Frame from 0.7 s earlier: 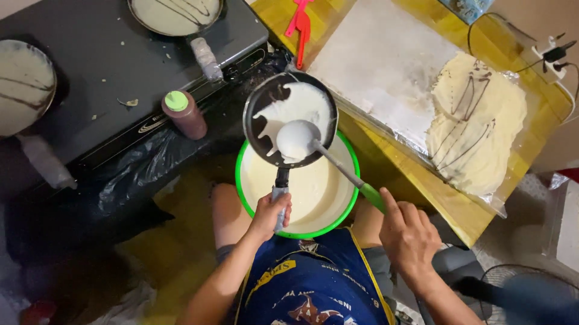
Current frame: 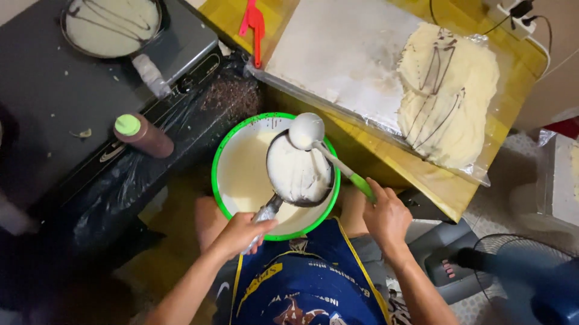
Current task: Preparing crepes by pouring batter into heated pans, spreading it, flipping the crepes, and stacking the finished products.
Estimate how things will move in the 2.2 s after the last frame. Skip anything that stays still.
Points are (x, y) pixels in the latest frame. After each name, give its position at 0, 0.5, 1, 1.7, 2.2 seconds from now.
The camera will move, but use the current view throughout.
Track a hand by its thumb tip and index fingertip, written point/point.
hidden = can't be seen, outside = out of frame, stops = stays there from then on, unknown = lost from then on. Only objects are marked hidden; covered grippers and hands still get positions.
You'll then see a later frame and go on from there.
small black frying pan coated with batter: (299, 168) (307, 165) (281, 174) (268, 163) (163, 122)
metal ladle with green handle: (336, 161) (344, 148) (318, 203) hidden hidden
left hand: (276, 222)/(265, 232) (276, 231)/(272, 239) (234, 232)/(221, 240) (250, 225)/(246, 228) (165, 219)/(164, 209)
right hand: (370, 200)/(368, 181) (391, 197)/(389, 174) (349, 221)/(351, 214) (247, 210)/(250, 207) outside

